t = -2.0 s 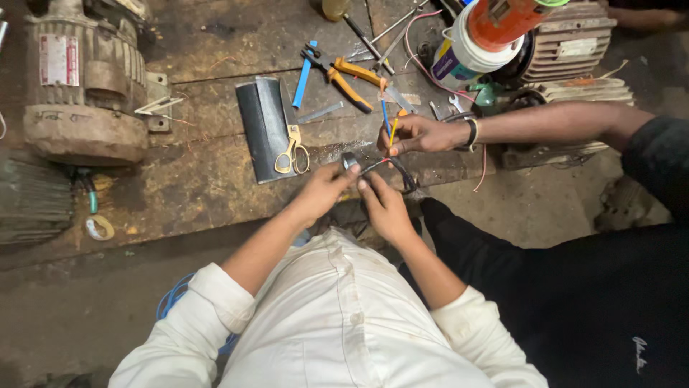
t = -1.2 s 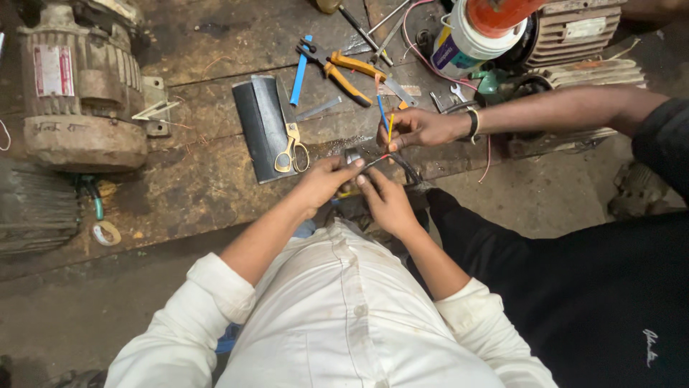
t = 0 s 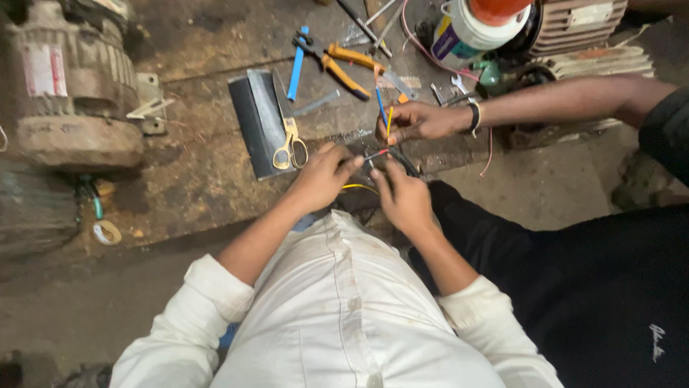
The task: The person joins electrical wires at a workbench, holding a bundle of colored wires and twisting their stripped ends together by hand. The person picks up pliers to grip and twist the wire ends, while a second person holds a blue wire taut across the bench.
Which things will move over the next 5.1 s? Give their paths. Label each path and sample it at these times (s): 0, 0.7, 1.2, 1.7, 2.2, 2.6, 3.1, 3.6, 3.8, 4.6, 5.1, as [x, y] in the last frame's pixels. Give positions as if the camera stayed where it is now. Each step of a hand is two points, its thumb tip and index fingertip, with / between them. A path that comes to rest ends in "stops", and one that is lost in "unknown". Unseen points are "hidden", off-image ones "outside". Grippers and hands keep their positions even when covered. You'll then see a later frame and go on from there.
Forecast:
black electrical tape roll: [367, 168] [368, 151] [363, 150] [377, 166] [368, 141] [371, 150] [380, 172] [381, 174] [381, 175] [437, 168] [435, 156]
bundle of colored wires: [379, 154] [381, 156] [383, 142] [383, 154] [384, 137] [383, 163] [385, 162] [389, 162] [390, 164] [383, 167] [378, 169]
left hand: [361, 161]/[350, 160] [372, 153]/[366, 173] [365, 174]/[359, 165] [376, 153]/[371, 166] [364, 163]/[359, 157] [376, 163]/[362, 167] [377, 159]/[364, 151] [383, 158]/[367, 153] [381, 164]/[376, 161] [383, 172]/[375, 158] [363, 180]/[360, 176]
right hand: [375, 173]/[384, 160] [372, 177]/[376, 164] [374, 153]/[379, 142] [378, 172]/[383, 159] [377, 149]/[381, 137] [394, 179]/[405, 158] [381, 185]/[384, 184] [383, 177]/[376, 165] [381, 186]/[384, 175] [437, 173]/[450, 156] [466, 148]/[480, 134]

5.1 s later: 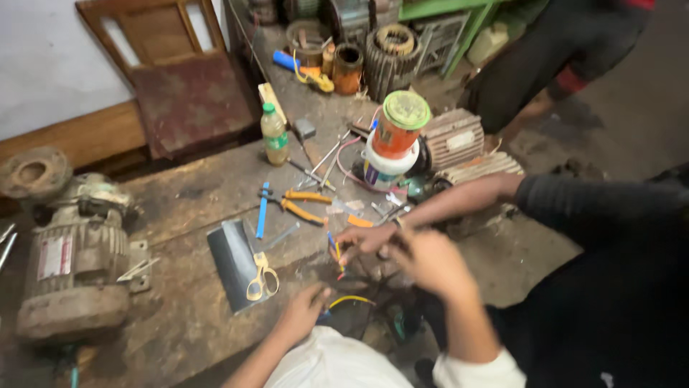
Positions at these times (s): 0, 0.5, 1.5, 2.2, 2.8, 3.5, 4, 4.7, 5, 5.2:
bundle of colored wires: [339, 280] [333, 282] [316, 283] [317, 292] [315, 297] [304, 302] [303, 303] [310, 312] stops
left hand: [327, 293]/[326, 291] [325, 312]/[314, 289] [280, 320]/[280, 303] [279, 308]/[280, 297] [279, 310]/[288, 302] [287, 305]/[282, 298] [289, 302]/[285, 296] [295, 320]/[300, 311] [301, 318]/[297, 314] [302, 318]/[300, 313]

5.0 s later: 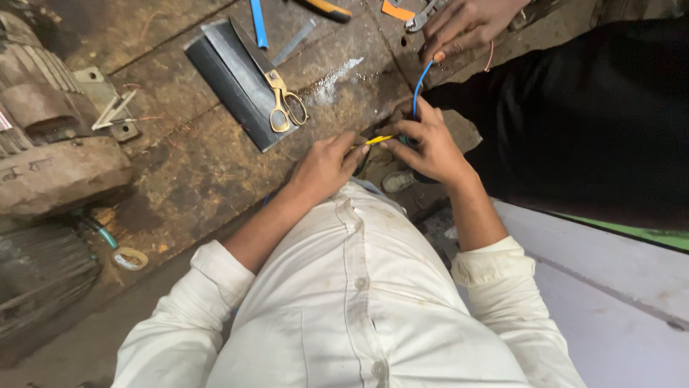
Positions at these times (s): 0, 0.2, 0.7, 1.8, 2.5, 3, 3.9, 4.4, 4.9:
bundle of colored wires: [376, 141] [375, 142] [368, 138] [368, 108] [397, 99] [411, 98] stops
black-handled cutting pliers: [426, 14] [426, 14] [426, 14] outside [517, 98] [413, 131] [403, 129] [399, 127] [387, 124]
left hand: [364, 150]/[355, 145] [365, 149]/[358, 144] [354, 142]/[353, 132] [316, 145]/[323, 138] [366, 111]/[364, 109] [394, 115]/[384, 113] [400, 117]/[392, 117] [396, 120]/[385, 122] [426, 140]/[390, 121]
right hand: [387, 149]/[386, 134] [386, 150]/[383, 134] [379, 149]/[378, 130] [420, 42]/[411, 43] [519, 107]/[514, 103] [421, 155]/[416, 135] [422, 152]/[428, 136] [421, 147]/[428, 113] [411, 154]/[405, 108]

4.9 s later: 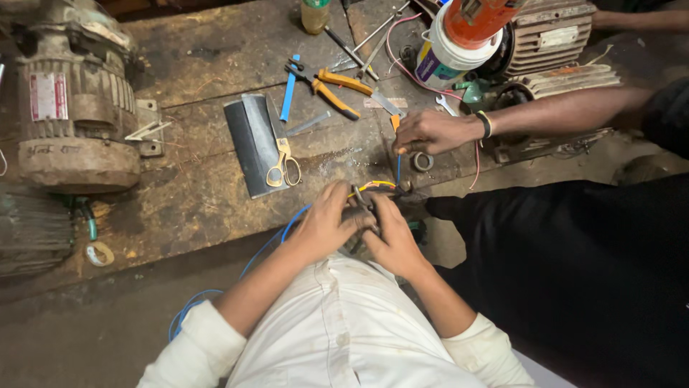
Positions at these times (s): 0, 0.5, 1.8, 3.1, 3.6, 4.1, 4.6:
bundle of colored wires: [372, 185] [365, 189] [371, 190] [361, 192] [356, 188] [334, 187] [355, 191]
black-handled cutting pliers: [362, 205] [359, 209] [364, 206] [420, 184] [383, 180] [326, 122] [326, 122]
left hand: [374, 220]/[350, 197] [356, 214]/[337, 207] [367, 212]/[348, 200] [333, 190]/[318, 199] [321, 186]/[320, 178] [310, 189]/[309, 182] [332, 191]/[341, 183]
right hand: [368, 233]/[371, 192] [366, 241]/[362, 197] [370, 233]/[370, 183] [406, 201]/[416, 178] [381, 204]/[385, 169] [367, 158]/[370, 136] [375, 186]/[388, 174]

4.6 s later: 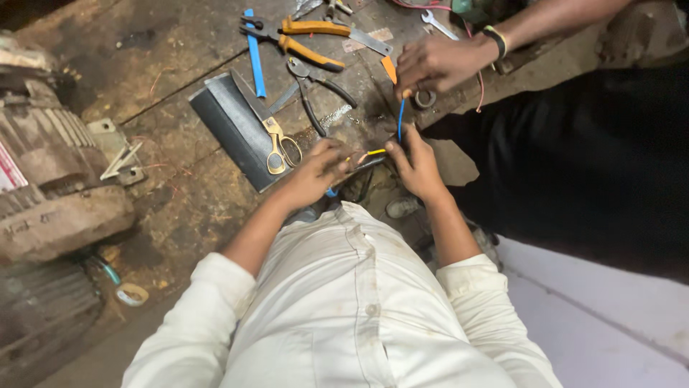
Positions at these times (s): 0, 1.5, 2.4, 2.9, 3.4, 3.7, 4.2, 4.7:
bundle of colored wires: [369, 157] [349, 171] [359, 157] [369, 153] [363, 152] stops
left hand: [347, 166]/[353, 153] [345, 186]/[339, 175] [321, 168]/[322, 165] [336, 175]/[336, 166] [337, 175]/[335, 167] [335, 175]/[336, 167] [335, 170]/[336, 166] [334, 167]/[335, 165]
right hand: [388, 145]/[397, 127] [357, 172]/[358, 160] [385, 167]/[388, 154] [351, 171]/[350, 165] [350, 170]/[348, 168] [349, 172]/[348, 172] stops

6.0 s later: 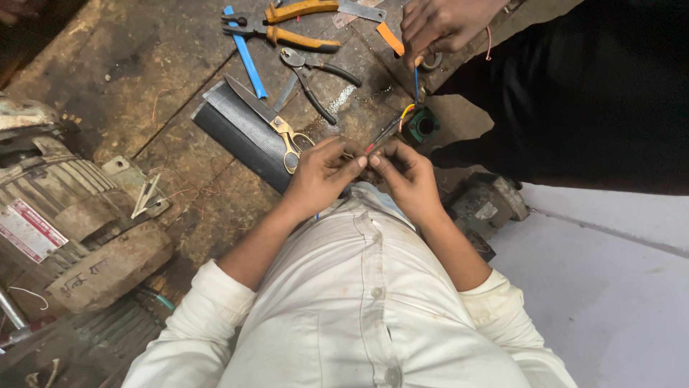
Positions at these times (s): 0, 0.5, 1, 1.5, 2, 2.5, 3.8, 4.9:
bundle of colored wires: [381, 136] [380, 135] [381, 134] [382, 131] [383, 130] [385, 130] [401, 126] [405, 131]
left hand: [361, 162]/[361, 158] [359, 159]/[358, 149] [358, 156]/[362, 155] [349, 153]/[350, 139] [364, 153]/[366, 151] [368, 160]/[368, 152] [386, 128]/[376, 127] [398, 147]/[385, 143]
right hand: [374, 158]/[374, 160] [375, 159]/[374, 160] [373, 159]/[374, 161] [380, 155]/[376, 157] [370, 167]/[389, 144] [386, 171]/[382, 151] [409, 137]/[413, 122] [413, 150]/[416, 142]

